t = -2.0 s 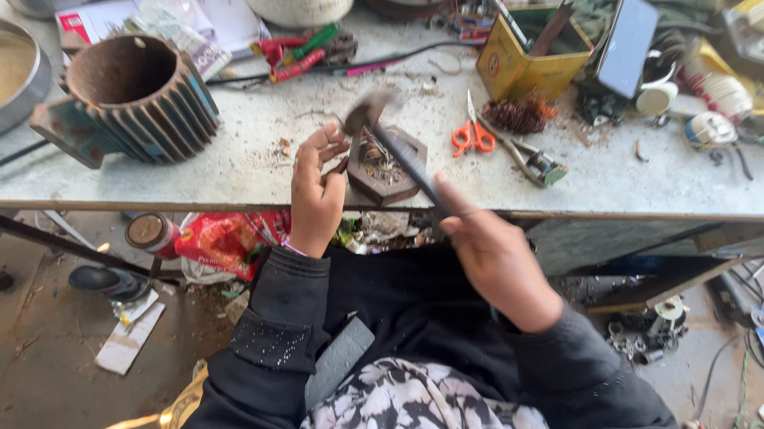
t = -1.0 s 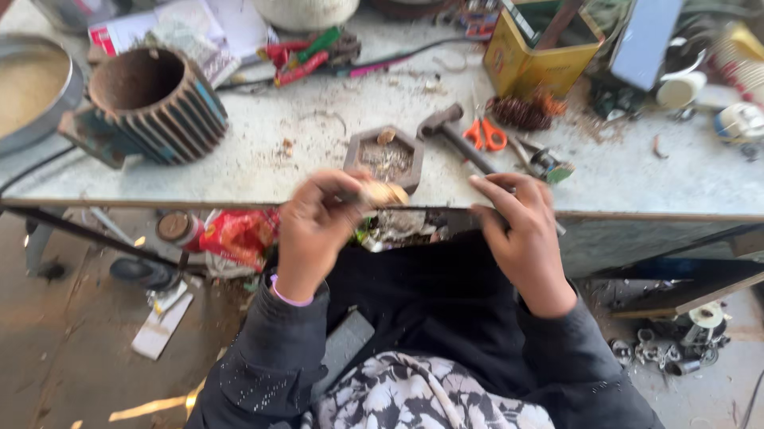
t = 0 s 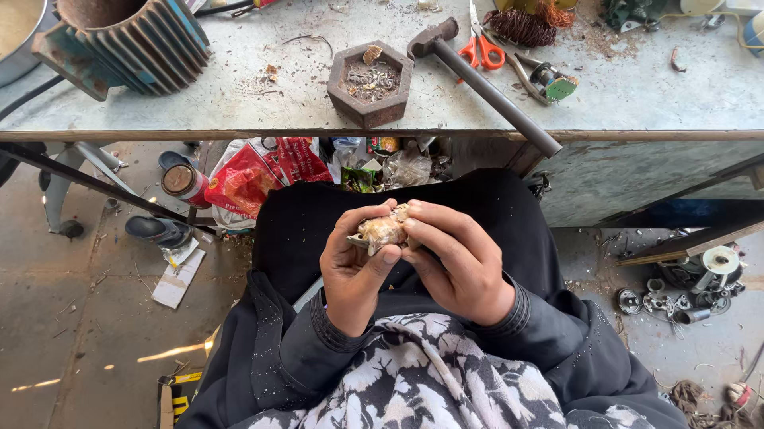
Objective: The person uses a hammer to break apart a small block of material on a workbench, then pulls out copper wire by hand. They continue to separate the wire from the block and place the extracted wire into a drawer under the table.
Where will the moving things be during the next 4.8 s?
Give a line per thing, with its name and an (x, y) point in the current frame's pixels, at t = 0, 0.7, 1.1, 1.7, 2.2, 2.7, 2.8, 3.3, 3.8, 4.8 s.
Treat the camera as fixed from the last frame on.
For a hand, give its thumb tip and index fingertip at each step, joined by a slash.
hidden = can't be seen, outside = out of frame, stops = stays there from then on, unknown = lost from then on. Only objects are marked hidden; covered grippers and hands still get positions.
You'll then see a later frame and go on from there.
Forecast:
small copper wire coil block: (384, 232) (406, 266) (404, 265) (362, 253) (384, 252) (388, 250) (393, 252) (402, 260) (414, 258) (384, 244)
left hand: (393, 248)/(383, 209) (424, 288)/(399, 258) (416, 283)/(398, 251) (345, 248)/(365, 231) (368, 256)/(381, 231) (392, 266)/(381, 228) (403, 271)/(385, 234) (413, 272)/(391, 250) (413, 271)/(402, 275) (377, 251)/(374, 233)
right hand: (401, 250)/(411, 220) (426, 282)/(436, 241) (417, 265)/(432, 241) (388, 289)/(380, 253) (416, 247)/(400, 236) (415, 245)/(403, 237) (420, 239)/(406, 237) (430, 229)/(404, 235) (487, 204)/(474, 202) (415, 283)/(399, 227)

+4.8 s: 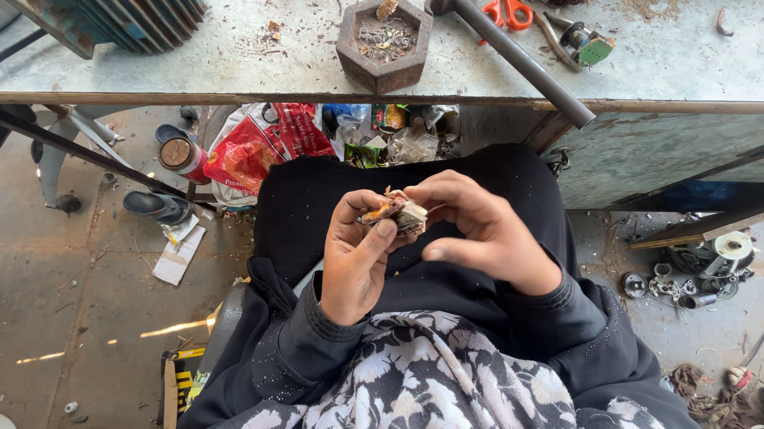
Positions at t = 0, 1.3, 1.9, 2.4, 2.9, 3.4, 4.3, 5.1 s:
small copper wire coil block: (393, 213) (408, 223) (405, 221) (405, 227) (366, 201) (393, 217) (397, 263) (395, 226)
left hand: (385, 222)/(381, 203) (409, 245)/(395, 224) (405, 244)/(387, 214) (377, 230)/(390, 218) (353, 196)/(384, 193) (373, 204)/(399, 207) (382, 288)/(407, 250) (393, 239)/(394, 212)
right hand: (427, 255)/(409, 194) (434, 238)/(419, 207) (432, 226)/(423, 207) (421, 244)/(417, 215) (397, 238)/(395, 230) (429, 193)/(420, 162) (411, 287)/(414, 241) (422, 252)/(430, 214)

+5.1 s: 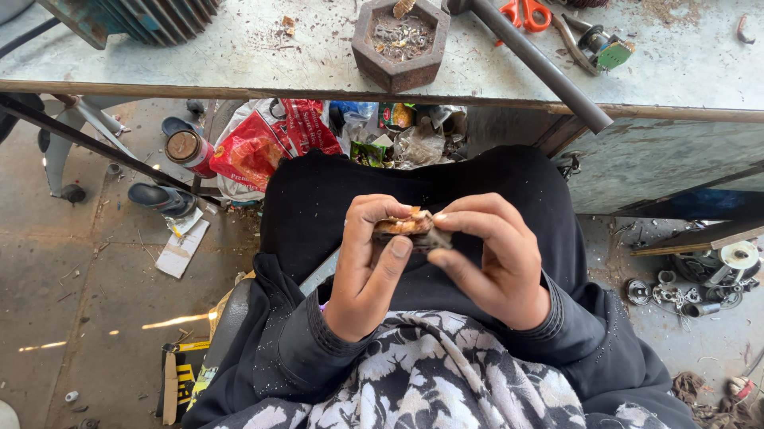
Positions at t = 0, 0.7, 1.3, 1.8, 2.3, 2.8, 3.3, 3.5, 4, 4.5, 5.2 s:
small copper wire coil block: (405, 228) (415, 248) (425, 235) (421, 239) (420, 238) (402, 245) (400, 244) (402, 243) (399, 229) (401, 245) (413, 252)
left hand: (403, 240)/(404, 213) (407, 258)/(392, 225) (435, 265)/(409, 228) (429, 258)/(420, 228) (422, 253)/(414, 225) (385, 242)/(385, 221) (372, 240)/(388, 222) (376, 235)/(397, 215) (375, 228)/(398, 187) (414, 277)/(404, 223) (429, 266)/(409, 230)
right hand: (432, 254)/(442, 216) (468, 252)/(452, 201) (439, 248)/(432, 224) (439, 246)/(435, 224) (437, 236)/(428, 225) (445, 246)/(420, 231) (439, 262)/(420, 226) (441, 258)/(422, 225) (419, 265)/(427, 227) (419, 276)/(433, 247) (426, 273)/(439, 249)

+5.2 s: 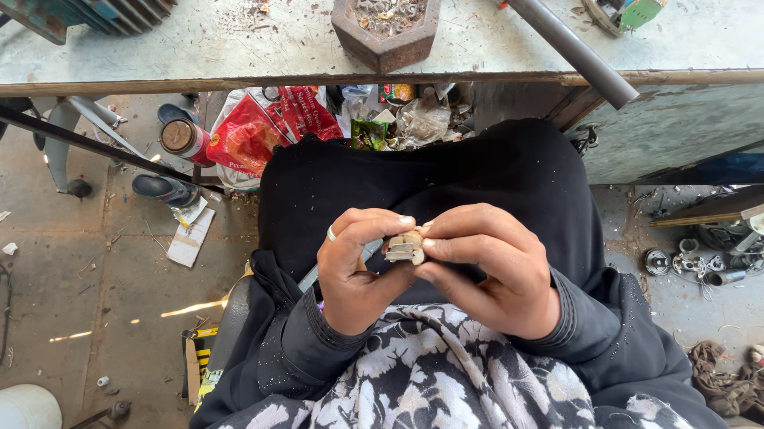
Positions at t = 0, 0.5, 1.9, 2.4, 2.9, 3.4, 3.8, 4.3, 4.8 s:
small copper wire coil block: (407, 247) (414, 237) (430, 226) (469, 233) (518, 239) (526, 246) (519, 240) (477, 220) (455, 217)
left hand: (426, 259)/(402, 223) (427, 264)/(414, 189) (420, 248)/(419, 189) (454, 242)/(469, 196) (502, 242)/(523, 202) (509, 261)/(526, 212) (504, 258)/(508, 209) (460, 248)/(453, 205) (393, 179)/(416, 162)
right hand: (421, 268)/(434, 244) (440, 240)/(439, 219) (447, 238)/(452, 204) (492, 237)/(499, 215) (548, 246)/(555, 227) (537, 254)/(558, 234) (539, 269)/(566, 220) (499, 285)/(515, 263) (532, 295)/(537, 271)

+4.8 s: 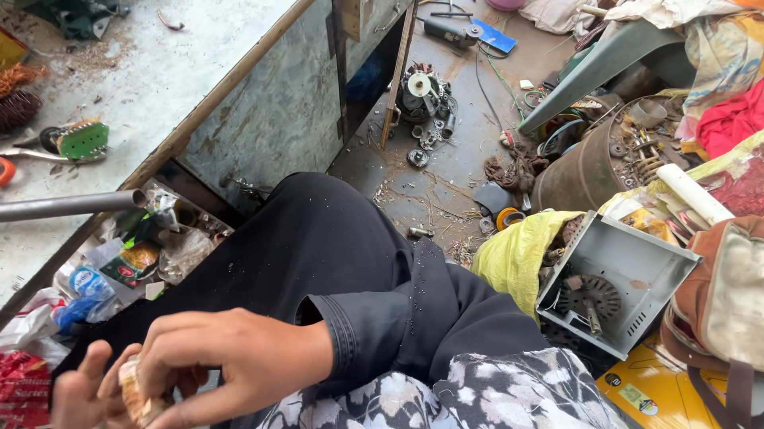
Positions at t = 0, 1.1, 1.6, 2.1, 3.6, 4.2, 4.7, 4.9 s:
small copper wire coil block: (138, 391) (160, 405) outside outside outside outside (103, 410) (99, 409)
left hand: (90, 406)/(109, 359) (179, 418)/(181, 366) outside/(164, 397) outside/(131, 404) outside outside/(152, 400) outside/(117, 396) outside/(117, 400)
right hand: (171, 427)/(168, 398) (176, 409)/(120, 393) (154, 421)/(109, 408) outside outside outside (85, 377)/(31, 369) (94, 400)/(43, 384)

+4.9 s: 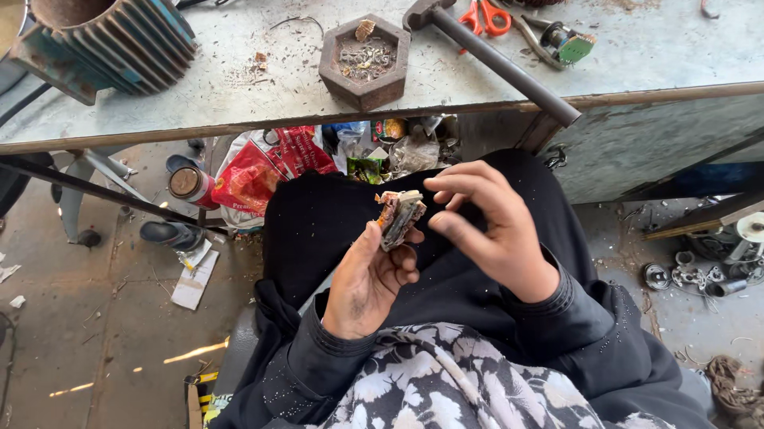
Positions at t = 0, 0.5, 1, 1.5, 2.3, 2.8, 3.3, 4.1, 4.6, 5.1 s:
small copper wire coil block: (399, 218) (400, 229) (393, 241) (358, 206) (343, 219) (302, 237) (264, 255) (287, 245) (323, 233) (313, 216)
flat grey metal core piece: hidden (417, 231) (403, 247) (416, 227) (400, 180) (339, 193) (285, 204) (316, 202) (340, 215) (371, 169)
left hand: (364, 226)/(406, 223) (404, 253)/(394, 206) (386, 250)/(399, 235) (339, 211)/(364, 185) (346, 230)/(343, 189) (303, 250)/(298, 216) (255, 264)/(256, 235) (279, 259)/(274, 223) (326, 251)/(315, 215) (298, 225)/(305, 200)
right hand: (436, 220)/(431, 183) (416, 241)/(420, 216) (409, 261)/(402, 237) (421, 230)/(420, 217) (401, 189)/(389, 148) (349, 189)/(324, 177) (306, 218)/(277, 189) (307, 223)/(322, 210) (340, 223)/(326, 202) (372, 191)/(363, 183)

